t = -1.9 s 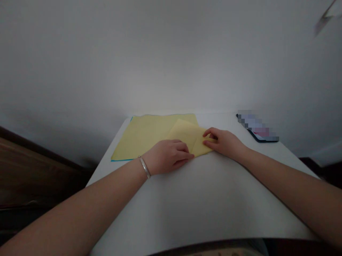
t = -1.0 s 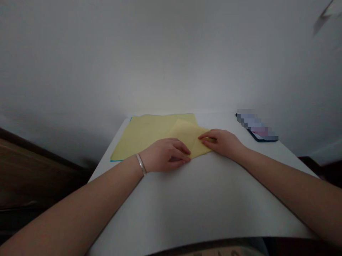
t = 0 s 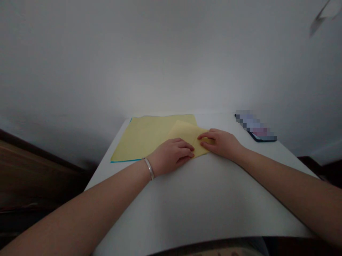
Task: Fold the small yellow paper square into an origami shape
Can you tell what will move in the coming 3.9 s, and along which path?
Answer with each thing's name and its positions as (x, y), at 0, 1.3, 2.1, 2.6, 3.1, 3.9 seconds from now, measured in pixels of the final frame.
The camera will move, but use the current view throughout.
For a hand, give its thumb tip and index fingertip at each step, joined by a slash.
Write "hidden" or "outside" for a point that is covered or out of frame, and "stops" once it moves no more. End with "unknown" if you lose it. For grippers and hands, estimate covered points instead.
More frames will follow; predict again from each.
left hand: (192, 158)/(194, 158) (189, 156)/(196, 150) (190, 156)/(194, 150) (187, 158)/(194, 151) (187, 163)/(193, 161) (183, 165)/(189, 165)
right hand: (202, 142)/(199, 139) (201, 149)/(195, 149) (198, 160)/(191, 159) (208, 157)/(203, 158) unknown

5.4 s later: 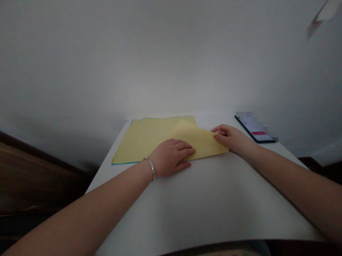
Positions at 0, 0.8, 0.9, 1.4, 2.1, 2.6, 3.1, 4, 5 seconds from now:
folded yellow paper: (194, 139) (178, 105) (174, 109) (185, 125) (195, 145) stops
left hand: (191, 164)/(196, 152) (175, 131)/(173, 125) (174, 130)/(165, 121) (177, 134)/(167, 127) (170, 141)/(161, 122) (173, 141)/(175, 133) (192, 168)/(199, 147) (192, 168)/(197, 147) (191, 164)/(194, 145)
right hand: (214, 135)/(212, 134) (213, 135)/(210, 125) (211, 137)/(208, 125) (208, 137)/(205, 124) (215, 144)/(212, 129) (215, 144)/(210, 138) (217, 142)/(210, 137) (218, 147)/(209, 145) (218, 154)/(210, 156)

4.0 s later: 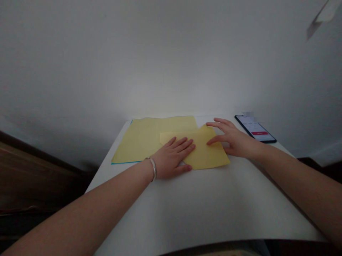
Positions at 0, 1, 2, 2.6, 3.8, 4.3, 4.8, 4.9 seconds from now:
left hand: (192, 168)/(197, 147) (192, 164)/(194, 144) (196, 168)/(194, 142) (198, 169)/(194, 135) (199, 169)/(193, 134) (199, 169)/(193, 135) (200, 168)/(195, 140) (199, 168)/(194, 140)
right hand: (219, 147)/(209, 145) (218, 154)/(211, 156) (209, 145)/(206, 145) (206, 144)/(214, 146) (204, 143)/(202, 137) (203, 143)/(202, 140) (201, 143)/(198, 143) (201, 142)/(197, 143)

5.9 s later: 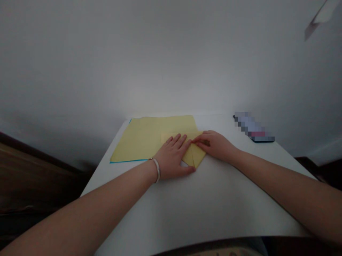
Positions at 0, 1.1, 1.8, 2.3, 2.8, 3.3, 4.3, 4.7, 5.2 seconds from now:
right hand: (198, 144)/(193, 143) (197, 144)/(194, 143) (198, 162)/(195, 164) (198, 164)/(194, 167) (200, 166)/(197, 168) (202, 164)/(200, 167) (214, 142)/(216, 145) (207, 154)/(209, 157) (211, 153)/(210, 157)

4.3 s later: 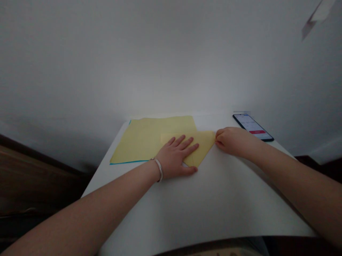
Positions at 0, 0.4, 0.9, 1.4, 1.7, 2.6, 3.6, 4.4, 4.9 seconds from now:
folded yellow paper: (193, 144) (197, 143) (197, 143) (198, 144) (197, 144) (194, 145) (195, 150) (198, 137) (194, 140)
left hand: (197, 170)/(199, 144) (201, 165)/(198, 138) (201, 164)/(199, 138) (201, 163)/(199, 139) (196, 156)/(194, 139) (181, 145)/(178, 130) (182, 148)/(186, 135) (186, 151)/(195, 144) (180, 143)/(188, 140)
right hand: (217, 141)/(219, 144) (211, 152)/(212, 156) (215, 151)/(213, 155) (204, 145)/(216, 145) (205, 145)/(216, 145) (208, 143)/(218, 143) (212, 139)/(207, 130) (211, 134)/(205, 127) (212, 141)/(204, 132)

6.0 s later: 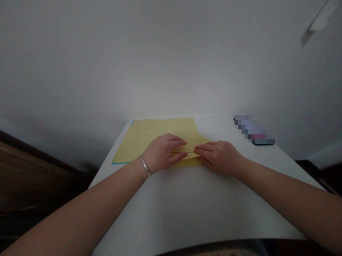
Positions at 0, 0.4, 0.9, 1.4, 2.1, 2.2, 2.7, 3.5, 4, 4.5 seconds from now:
folded yellow paper: (191, 151) (192, 152) (192, 153) (192, 155) (193, 155) (193, 155) (194, 157) stops
left hand: (186, 153)/(187, 145) (187, 161)/(188, 158) (186, 162)/(186, 160) (183, 161)/(185, 161) (185, 159)/(185, 161) (185, 159)/(184, 161) (184, 154)/(180, 159) (183, 153)/(178, 158) (179, 155)/(178, 151) (174, 159)/(171, 151)
right hand: (201, 157)/(195, 154) (202, 161)/(197, 156) (212, 161)/(206, 161) (222, 159)/(218, 159) (205, 159)/(197, 158) (204, 158)/(199, 159) (201, 155)/(206, 158) (198, 153)/(202, 154) (198, 153)/(200, 150) (199, 153)/(196, 148)

